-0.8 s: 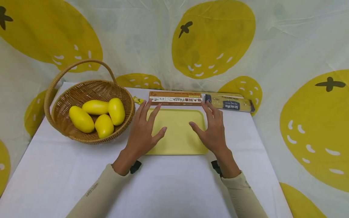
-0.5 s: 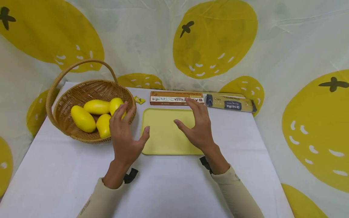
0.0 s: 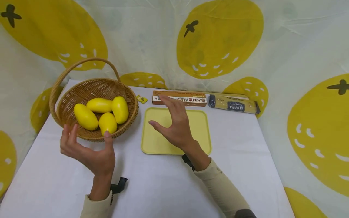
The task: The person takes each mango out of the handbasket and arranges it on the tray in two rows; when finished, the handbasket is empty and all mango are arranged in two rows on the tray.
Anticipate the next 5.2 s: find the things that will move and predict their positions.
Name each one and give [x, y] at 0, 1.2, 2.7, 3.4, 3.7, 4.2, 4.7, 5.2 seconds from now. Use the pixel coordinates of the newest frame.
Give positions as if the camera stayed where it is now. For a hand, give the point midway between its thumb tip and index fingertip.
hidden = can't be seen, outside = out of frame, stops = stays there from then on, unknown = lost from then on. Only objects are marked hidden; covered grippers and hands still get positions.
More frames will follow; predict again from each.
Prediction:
yellow mango: [121, 110] [121, 110] [120, 116] [118, 117] [115, 118] [117, 115] [123, 112] [136, 107]
left hand: [93, 129] [93, 133] [99, 133] [96, 133] stops
right hand: [158, 110] [116, 113] [117, 111] [114, 112] [112, 114] [114, 110] [121, 108] [136, 102]

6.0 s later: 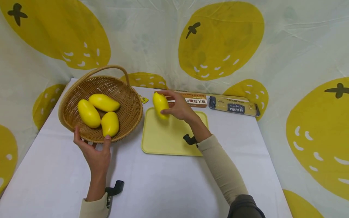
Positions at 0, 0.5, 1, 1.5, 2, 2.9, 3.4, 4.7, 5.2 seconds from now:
yellow mango: [161, 105] [163, 111] [161, 113] [161, 114] [160, 113] [162, 113] stops
right hand: [162, 103] [164, 110] [163, 113] [166, 113] [165, 113] [137, 104] [113, 112] [104, 123] [106, 120]

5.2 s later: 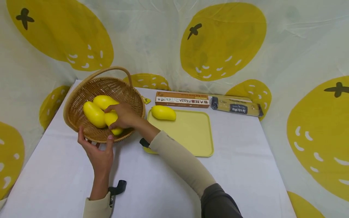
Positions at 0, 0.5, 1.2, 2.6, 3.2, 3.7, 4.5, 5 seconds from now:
yellow mango: [113, 122] [120, 116] [136, 107] [183, 109] [189, 114] [190, 116] [194, 117] [194, 117]
right hand: [109, 120] [116, 114] [133, 106] [184, 108] [192, 114] [194, 117] [163, 108] [128, 108]

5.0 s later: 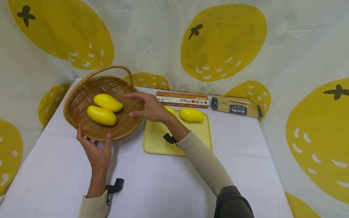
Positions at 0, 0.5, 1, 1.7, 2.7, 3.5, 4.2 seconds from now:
yellow mango: [102, 116] [102, 116] [101, 115] [102, 119] [103, 117] [113, 114] [139, 115]
right hand: [128, 106] [105, 111] [99, 115] [102, 120] [103, 115] [116, 112] [142, 114]

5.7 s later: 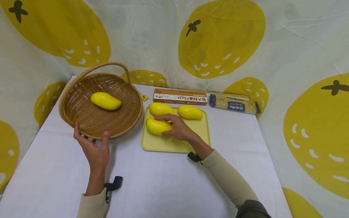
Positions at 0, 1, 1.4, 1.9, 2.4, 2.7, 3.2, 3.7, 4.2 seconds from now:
yellow mango: [106, 101] [106, 101] [106, 101] [106, 101] [104, 101] [102, 101] [102, 108] [105, 119] [108, 117]
right hand: [161, 127] [152, 118] [133, 110] [115, 104] [103, 103] [101, 103] [104, 109] [108, 121] [107, 119]

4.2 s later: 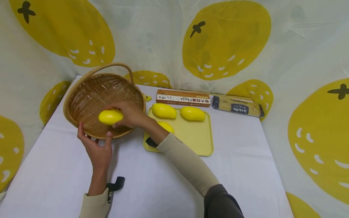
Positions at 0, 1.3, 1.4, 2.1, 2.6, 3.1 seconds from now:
yellow mango: [111, 116] [150, 115] [154, 117] [176, 119] [187, 124] [190, 129]
left hand: [99, 127] [91, 121] stops
right hand: [111, 118] [149, 116] [152, 117] [176, 118] [187, 123] [191, 129]

